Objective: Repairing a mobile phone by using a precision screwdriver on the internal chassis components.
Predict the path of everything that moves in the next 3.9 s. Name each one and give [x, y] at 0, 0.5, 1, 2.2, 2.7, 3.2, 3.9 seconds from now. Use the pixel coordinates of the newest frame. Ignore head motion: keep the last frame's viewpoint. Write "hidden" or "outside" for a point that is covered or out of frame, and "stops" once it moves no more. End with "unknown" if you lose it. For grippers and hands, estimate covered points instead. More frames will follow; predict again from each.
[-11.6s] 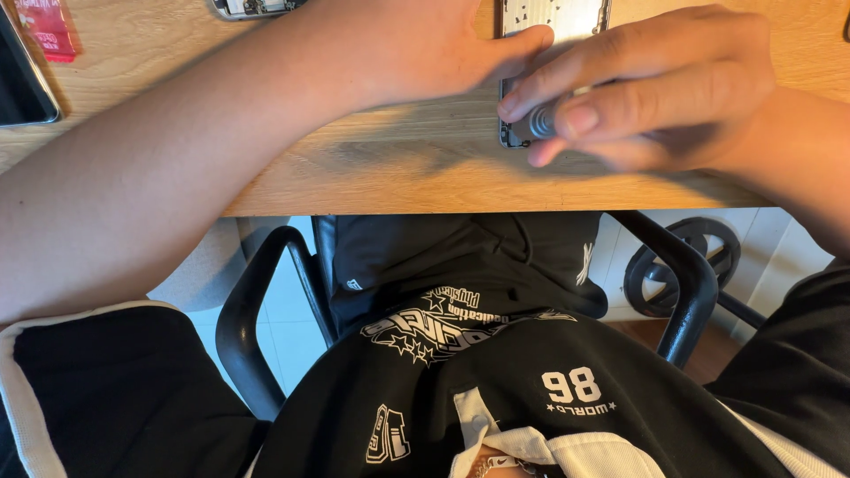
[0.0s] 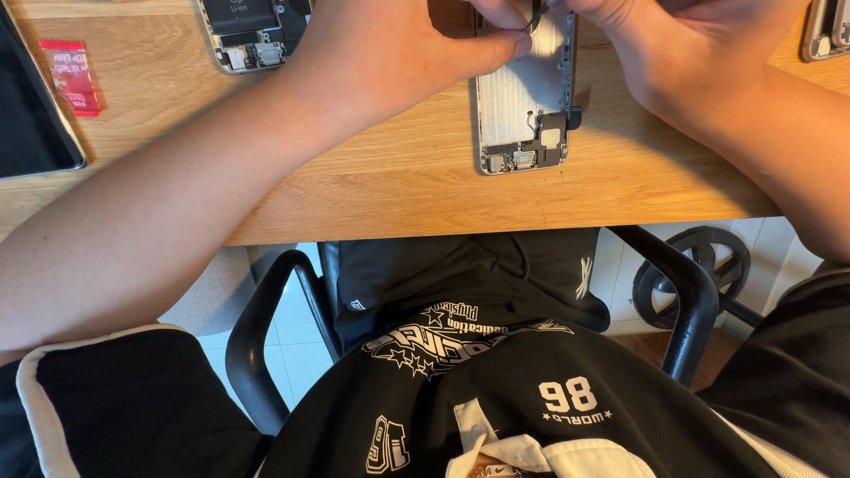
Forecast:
precision screwdriver: hidden hidden [652, 30] [616, 107] [622, 118] [622, 123] [634, 120]

